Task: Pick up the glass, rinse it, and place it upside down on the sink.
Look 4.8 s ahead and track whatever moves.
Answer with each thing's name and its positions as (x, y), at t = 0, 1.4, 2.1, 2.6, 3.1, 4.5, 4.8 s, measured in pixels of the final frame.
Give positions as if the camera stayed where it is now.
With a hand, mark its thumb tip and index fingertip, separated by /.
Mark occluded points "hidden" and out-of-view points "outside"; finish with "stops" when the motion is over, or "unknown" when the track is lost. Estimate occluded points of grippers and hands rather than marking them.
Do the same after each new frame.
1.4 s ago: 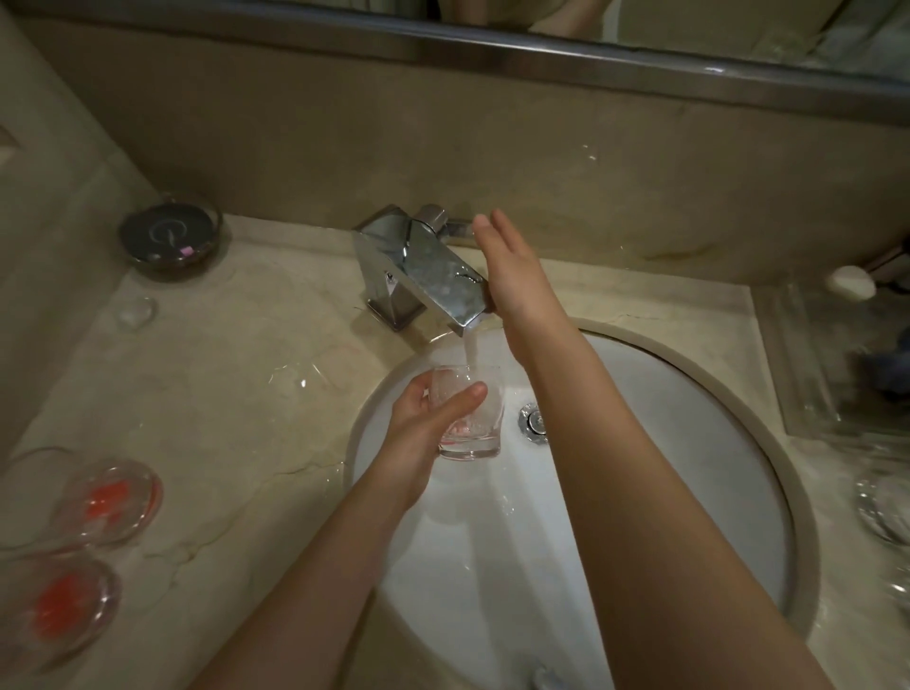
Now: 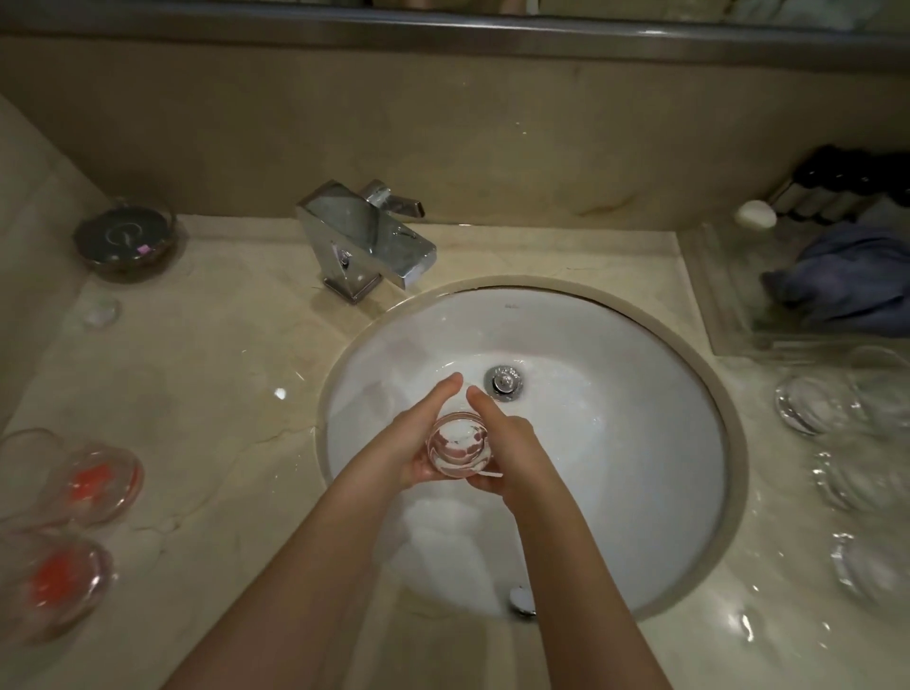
clear drinking glass: (459, 444) outside outside outside outside hidden hidden
clear drinking glass: (68, 481) (68, 481) (68, 481) (68, 481) (68, 481) (68, 481) (71, 461)
left hand: (469, 378)/(477, 423) outside outside outside outside (3, 508)/(9, 409) (74, 500)/(60, 420)
right hand: (467, 385)/(463, 422) outside outside outside outside (91, 482)/(66, 412) (60, 481)/(50, 412)

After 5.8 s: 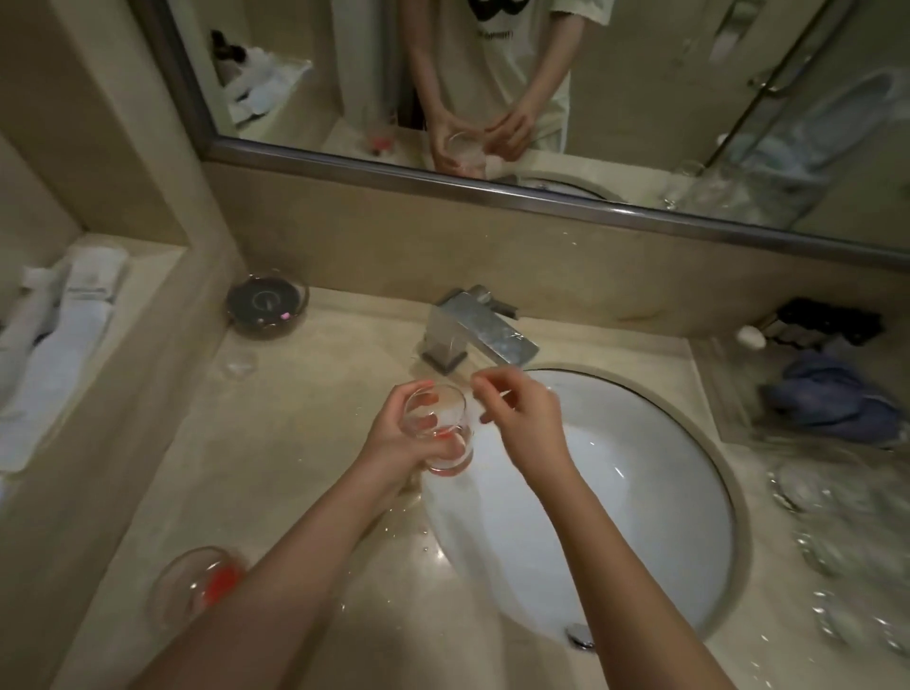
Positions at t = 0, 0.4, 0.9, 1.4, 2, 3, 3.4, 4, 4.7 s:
clear drinking glass: (439, 427) (490, 432) (516, 423) (517, 412) (516, 409) (529, 410) stops
left hand: (468, 450)/(441, 384) (517, 440)/(486, 388) (538, 424)/(507, 379) (544, 414)/(511, 377) (535, 417)/(506, 374) (532, 390)/(537, 398) (540, 390)/(545, 399) (531, 391)/(543, 397) (531, 392)/(541, 398)
right hand: (474, 382)/(468, 385) (525, 308)/(524, 297) (515, 309)/(505, 298) (517, 303)/(506, 295) (538, 398)/(501, 427) (534, 386)/(522, 400) (540, 384)/(524, 411) (541, 412)/(536, 395) (542, 415)/(539, 399)

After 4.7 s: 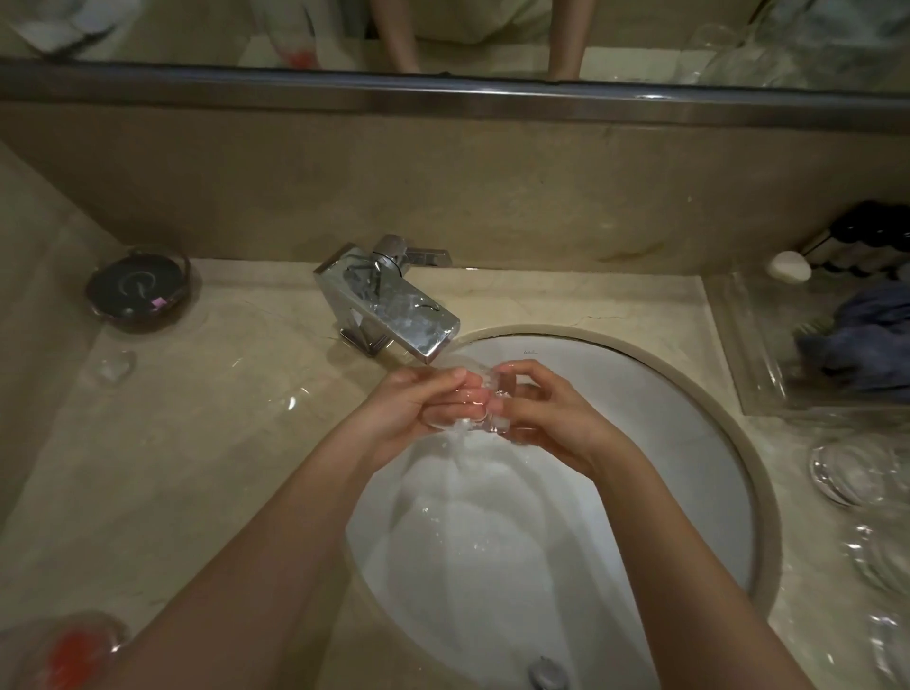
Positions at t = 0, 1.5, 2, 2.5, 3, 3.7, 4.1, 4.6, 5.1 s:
clear drinking glass: (469, 400) (449, 390) (452, 396) (448, 401) (455, 401) (449, 412) (444, 404) (450, 392) (445, 402)
left hand: (468, 376)/(481, 382) (459, 367)/(467, 381) (468, 372)/(470, 385) (464, 375)/(465, 391) (474, 382)/(450, 361) (465, 370)/(451, 360) (438, 377)/(442, 363) (432, 370)/(466, 374) (465, 404)/(457, 377)
right hand: (484, 404)/(485, 381) (477, 345)/(462, 387) (474, 372)/(464, 391) (467, 374)/(457, 389) (485, 389)/(454, 398) (475, 373)/(445, 384) (452, 368)/(442, 383) (468, 363)/(432, 384) (478, 365)/(458, 384)

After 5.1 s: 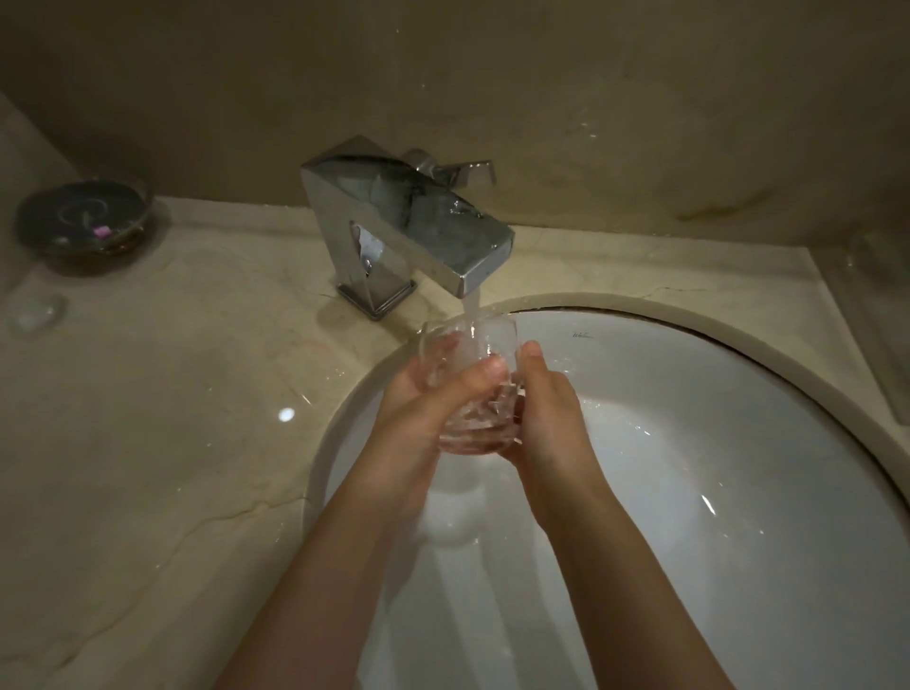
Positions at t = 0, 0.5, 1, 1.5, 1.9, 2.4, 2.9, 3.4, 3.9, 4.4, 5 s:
clear drinking glass: (472, 384) (476, 382) (470, 385) (474, 413) (504, 531) (610, 600) hidden hidden outside outside hidden
left hand: (505, 380)/(490, 353) (530, 387)/(473, 330) (521, 394)/(470, 328) (501, 379)/(495, 368) (525, 428)/(537, 498) (701, 619)/(622, 533) unknown
right hand: (521, 335)/(488, 366) (503, 158)/(501, 170) (419, 158)/(464, 148) (492, 354)/(487, 344) (517, 424)/(529, 462) (653, 564)/(656, 531) unknown

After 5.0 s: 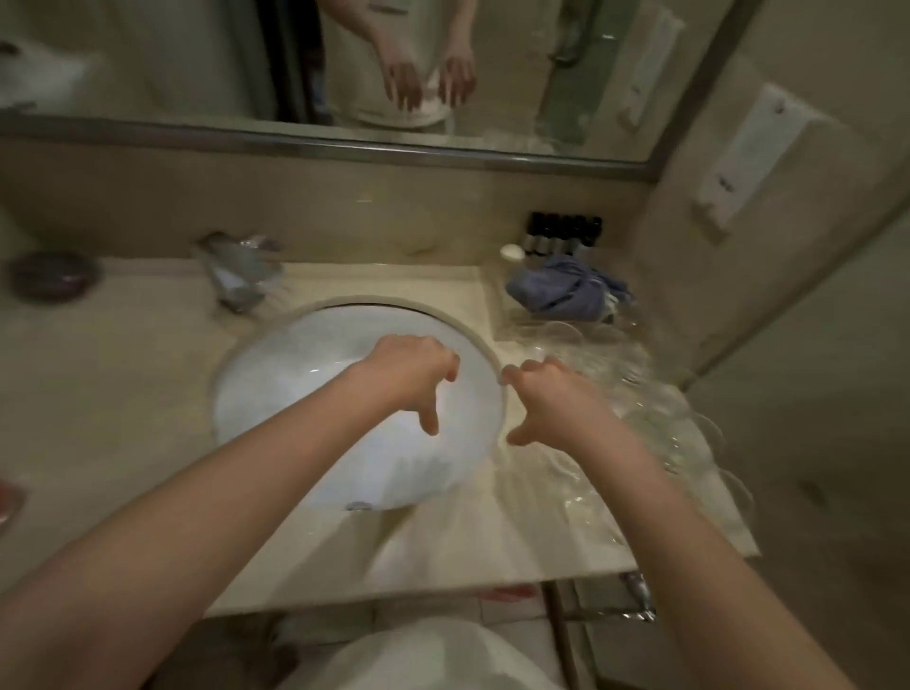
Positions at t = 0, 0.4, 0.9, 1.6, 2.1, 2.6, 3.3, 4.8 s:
clear drinking glass: (9, 504) (9, 504) (9, 504) (96, 411) (258, 357) (295, 346) (291, 338) (315, 337)
chrome faucet lever: (262, 243) (262, 243) (262, 243) (262, 243) (262, 243) (276, 242) stops
left hand: (437, 429)/(453, 371) (109, 443)/(117, 373) outside (76, 428)/(58, 366) (254, 357)/(239, 319) (296, 344)/(278, 306) (301, 327)/(281, 303) (302, 308)/(307, 310)
right hand: (506, 430)/(501, 372) (177, 411)/(162, 355) (0, 476)/outside (65, 418)/(64, 371) (270, 258)/(262, 258) (280, 245)/(284, 241) (290, 239)/(291, 242) (310, 303)/(305, 324)

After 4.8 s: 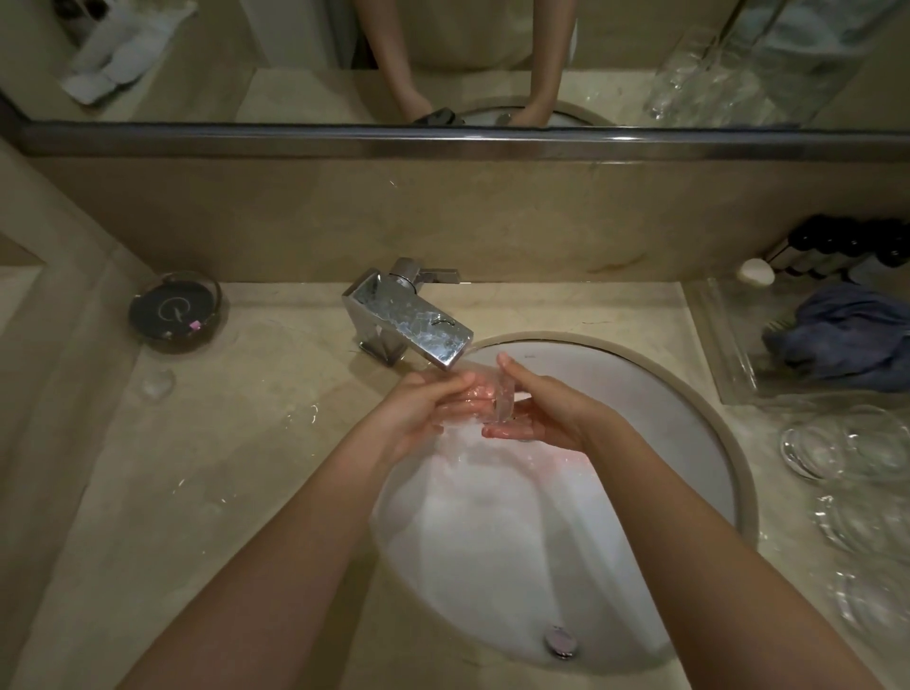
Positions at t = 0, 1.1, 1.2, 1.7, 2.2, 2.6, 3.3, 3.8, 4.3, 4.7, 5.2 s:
clear drinking glass: (476, 396) (484, 390) (486, 389) (483, 401) (481, 407) (478, 393) (460, 411) (455, 405) (453, 405) (456, 414) (463, 422)
left hand: (477, 377)/(484, 380) (478, 384)/(485, 379) (484, 381)/(489, 375) (483, 383)/(488, 380) (477, 381)/(483, 384) (480, 379)/(475, 365) (450, 379)/(457, 387) (450, 378)/(448, 381) (438, 383)/(437, 384) (434, 392)/(446, 393) (457, 394)/(461, 396)
right hand: (486, 369)/(475, 392) (491, 400)/(489, 371) (493, 393)/(491, 364) (487, 361)/(474, 390) (487, 373)/(473, 393) (494, 390)/(486, 398) (465, 367)/(457, 397) (469, 367)/(429, 395) (464, 373)/(430, 413) (455, 384)/(448, 416) (474, 387)/(460, 407)

